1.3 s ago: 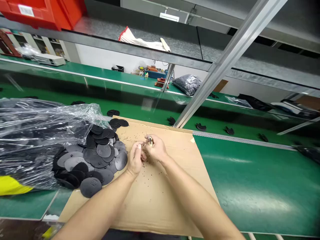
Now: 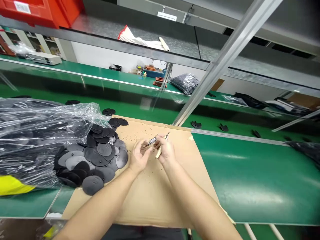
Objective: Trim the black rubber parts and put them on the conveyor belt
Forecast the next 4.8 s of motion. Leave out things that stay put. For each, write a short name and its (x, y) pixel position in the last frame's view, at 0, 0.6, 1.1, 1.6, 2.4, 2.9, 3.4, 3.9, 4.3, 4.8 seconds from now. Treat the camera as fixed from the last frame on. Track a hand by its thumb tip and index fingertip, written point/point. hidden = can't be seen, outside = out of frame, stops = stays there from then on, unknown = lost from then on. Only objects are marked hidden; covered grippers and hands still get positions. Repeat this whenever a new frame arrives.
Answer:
small cutters with cream handles: (162, 146) (156, 147) (153, 148) (153, 149) (157, 147) (154, 150) (147, 154) (147, 156) (157, 148) (168, 144)
black rubber part with stem: (150, 143) (140, 142) (141, 143) (141, 144) (140, 141) (141, 145) (140, 148) (141, 150) (135, 146) (148, 161)
left hand: (151, 148)/(146, 139) (139, 139)/(139, 140) (139, 140)/(140, 142) (139, 141)/(140, 143) (140, 138)/(138, 137) (139, 139)/(139, 137) (142, 142)/(143, 141) (143, 142)/(142, 142) (137, 141)/(141, 140) (152, 155)/(151, 150)
right hand: (156, 135)/(158, 135) (153, 150)/(153, 140) (152, 152)/(151, 143) (154, 152)/(150, 144) (155, 151)/(152, 141) (152, 154)/(149, 145) (149, 158)/(144, 149) (152, 160)/(145, 154) (155, 152)/(150, 144) (168, 144)/(165, 141)

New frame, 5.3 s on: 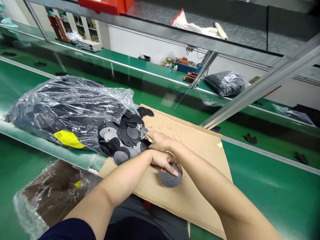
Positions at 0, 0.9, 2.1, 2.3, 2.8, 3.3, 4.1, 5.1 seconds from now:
small cutters with cream handles: (146, 137) (197, 143) (188, 145) (188, 144) (189, 146) (185, 148) (185, 151) (192, 145)
black rubber part with stem: (170, 175) (161, 131) (159, 137) (159, 137) (161, 139) (161, 139) (161, 142) hidden
black rubber disc: (149, 138) (185, 140) (176, 140) (177, 141) (178, 143) (174, 141) (175, 143) hidden
left hand: (178, 179)/(180, 176) (170, 136)/(166, 132) (179, 142)/(174, 135) (179, 142)/(174, 136) (179, 145)/(177, 138) (173, 140)/(172, 135) (176, 140)/(174, 138) (174, 107)/(174, 99)
right hand: (151, 147)/(147, 140) (189, 141)/(191, 141) (180, 141)/(179, 142) (181, 142)/(178, 140) (180, 143)/(180, 144) (180, 145)/(178, 140) (179, 147)/(176, 145) (189, 140)/(187, 139)

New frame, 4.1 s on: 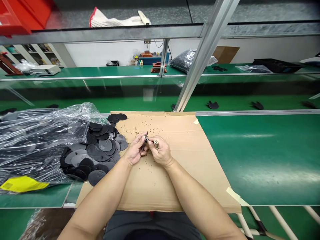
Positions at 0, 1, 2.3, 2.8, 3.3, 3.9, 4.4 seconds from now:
small cutters with cream handles: (156, 144) (165, 135) (165, 135) (152, 139) (148, 142) stops
black rubber part with stem: (145, 141) hidden (121, 108) stops
black rubber part with stem: (174, 107) (174, 107) (149, 124) (133, 139) (128, 137) stops
left hand: (145, 136)/(147, 134) (141, 104)/(139, 96) (142, 123)/(141, 122) (135, 136)/(135, 132) (132, 136)/(131, 133) (134, 137)/(132, 130) (134, 136)/(131, 129)
right hand: (149, 142)/(147, 142) (160, 131)/(159, 131) (162, 129)/(162, 126) (148, 143)/(149, 129) (146, 145)/(144, 135) (146, 145)/(143, 136) (151, 145)/(144, 137)

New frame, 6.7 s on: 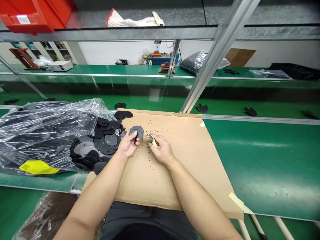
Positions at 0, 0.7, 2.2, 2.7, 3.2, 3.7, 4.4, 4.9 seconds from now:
small cutters with cream handles: (153, 140) (147, 145) (163, 134) (113, 134) (129, 119) (163, 133) (159, 136) (157, 137)
black rubber part with stem: (137, 133) (138, 140) (144, 137) (143, 140) (142, 144) (139, 133) (139, 134) (141, 135)
black rubber disc: hidden hidden hidden (109, 139) (122, 127) (153, 137) (148, 136) (148, 136)
left hand: (138, 132)/(134, 131) (140, 137)/(143, 131) (141, 134)/(141, 130) unknown
right hand: (151, 144)/(149, 135) (148, 149)/(144, 141) (163, 133)/(155, 132) (110, 141)/(115, 135) (121, 125)/(122, 122) (154, 135)/(158, 131) (151, 136)/(152, 137) (149, 136)/(150, 134)

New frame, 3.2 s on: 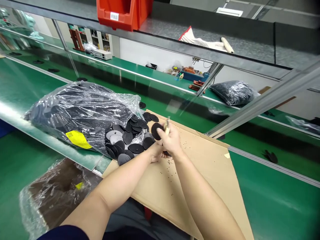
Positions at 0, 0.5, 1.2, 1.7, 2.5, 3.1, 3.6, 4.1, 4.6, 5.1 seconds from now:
small cutters with cream handles: (167, 126) (194, 151) (187, 152) (185, 152) (187, 154) (185, 153) (183, 156) (185, 155) (187, 154) (188, 154)
black rubber part with stem: (167, 153) (162, 140) (157, 140) (157, 142) (157, 144) (156, 142) (158, 144) (153, 140) (156, 148) (157, 146)
black rubber disc: (158, 131) (180, 151) (176, 147) (176, 148) (177, 150) (175, 149) (174, 148) (170, 145) (174, 151) (175, 150)
left hand: (171, 143)/(171, 143) (174, 148)/(173, 143) (175, 149)/(173, 142) (176, 148)/(174, 142) (177, 150)/(175, 145) (175, 148)/(172, 142) (173, 144)/(173, 143) (174, 149)/(166, 138) (171, 151)/(170, 151) (171, 151)/(172, 148)
right hand: (158, 129)/(158, 126) (183, 150)/(187, 146) (179, 149)/(178, 149) (178, 148)/(178, 146) (178, 149)/(178, 151) (178, 148)/(177, 150) (178, 153)/(175, 150) (177, 151)/(175, 147) (180, 152)/(180, 149) (182, 150)/(181, 147)

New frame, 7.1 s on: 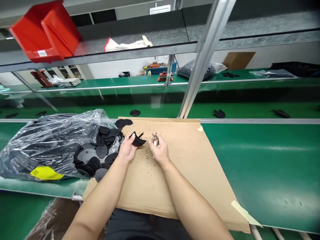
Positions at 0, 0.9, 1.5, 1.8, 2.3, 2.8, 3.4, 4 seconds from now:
small cutters with cream handles: (156, 139) (146, 145) (146, 146) (146, 147) (152, 142) (141, 152) stops
black rubber part with stem: (138, 139) (129, 142) (129, 143) (129, 143) (135, 143) (133, 141) (132, 145) (134, 147)
left hand: (136, 134)/(134, 133) (134, 136)/(134, 134) (134, 136)/(134, 134) (134, 136)/(133, 134) (140, 139)/(136, 134) (135, 137)/(134, 134) (137, 140)/(138, 137) (138, 142)/(139, 138)
right hand: (149, 141)/(151, 134) (144, 147)/(143, 140) (149, 150)/(142, 143) (150, 151)/(142, 144) (145, 144)/(146, 142) (140, 156)/(135, 150) (143, 153)/(140, 147) (148, 155)/(141, 152)

